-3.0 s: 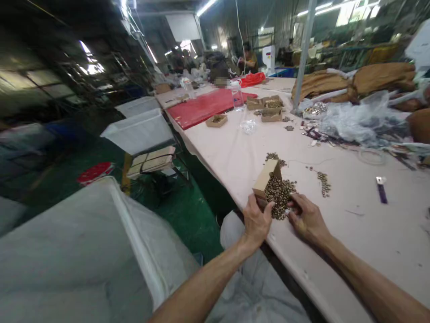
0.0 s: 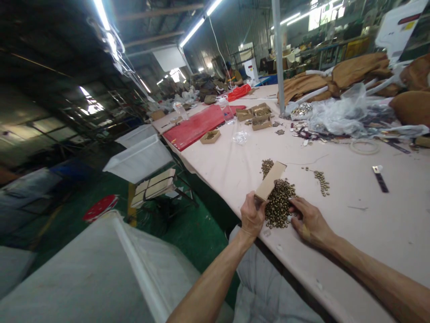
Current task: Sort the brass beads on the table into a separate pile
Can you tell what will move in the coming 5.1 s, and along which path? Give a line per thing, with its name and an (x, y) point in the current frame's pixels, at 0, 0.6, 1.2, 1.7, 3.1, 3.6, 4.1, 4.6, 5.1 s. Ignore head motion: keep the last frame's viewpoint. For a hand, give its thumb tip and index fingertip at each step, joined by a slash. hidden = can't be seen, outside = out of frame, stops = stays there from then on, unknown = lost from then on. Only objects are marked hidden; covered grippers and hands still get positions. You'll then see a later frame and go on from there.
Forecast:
shallow cardboard tray: (270, 182) (270, 183) (263, 177) (267, 180) (235, 176) stops
left hand: (266, 202)/(259, 195) (264, 201)/(258, 192) (261, 196)/(253, 190) (259, 198)/(255, 189) (226, 194)/(220, 193) (223, 193)/(218, 190) (225, 196)/(220, 193) stops
right hand: (295, 219)/(287, 201) (295, 218)/(287, 201) (295, 217)/(287, 200) (294, 217)/(287, 201) (311, 197)/(307, 185) (309, 196)/(306, 180) (295, 173)/(296, 162) (295, 202)/(289, 187) (304, 204)/(298, 188)

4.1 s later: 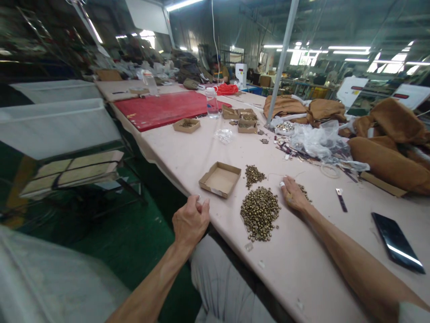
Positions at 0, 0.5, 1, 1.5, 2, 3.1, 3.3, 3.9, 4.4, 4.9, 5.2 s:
left hand: (208, 201)/(200, 197) (210, 201)/(203, 197) (210, 201)/(203, 198) (210, 202)/(204, 199) (207, 201)/(202, 199) (209, 201)/(205, 201) (210, 202)/(205, 201) (216, 205)/(211, 204) stops
right hand: (283, 186)/(282, 175) (281, 215)/(276, 199) (289, 218)/(284, 201) (293, 225)/(286, 207) (289, 221)/(283, 204) (284, 200)/(283, 187) (292, 198)/(292, 186) (293, 258)/(281, 235) (287, 236)/(281, 216) (287, 226)/(285, 208) (286, 225)/(284, 207)

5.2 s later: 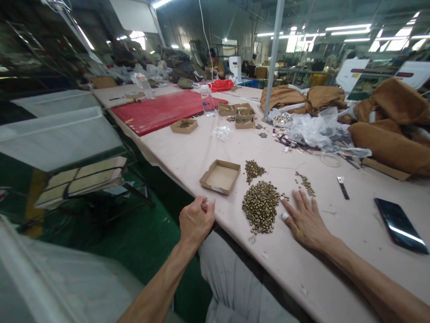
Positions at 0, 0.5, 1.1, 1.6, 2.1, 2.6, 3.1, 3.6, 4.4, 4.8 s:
right hand: (287, 217)/(284, 200) (284, 212)/(283, 196) (287, 205)/(288, 190) (284, 204)/(282, 188) (290, 211)/(284, 197) (284, 215)/(279, 199) stops

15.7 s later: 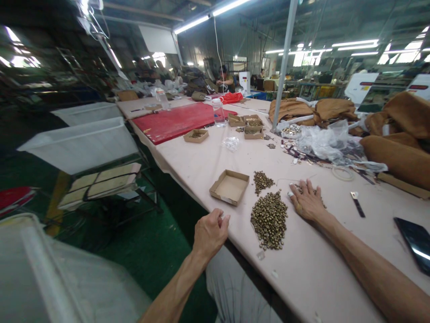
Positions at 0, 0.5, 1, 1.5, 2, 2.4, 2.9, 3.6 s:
flat dark tool with silver end: (357, 205) (358, 198) (341, 210) (318, 226) (311, 221) (299, 226) (297, 218) (299, 214)
right hand: (293, 197)/(293, 186) (356, 199)/(361, 196) unknown

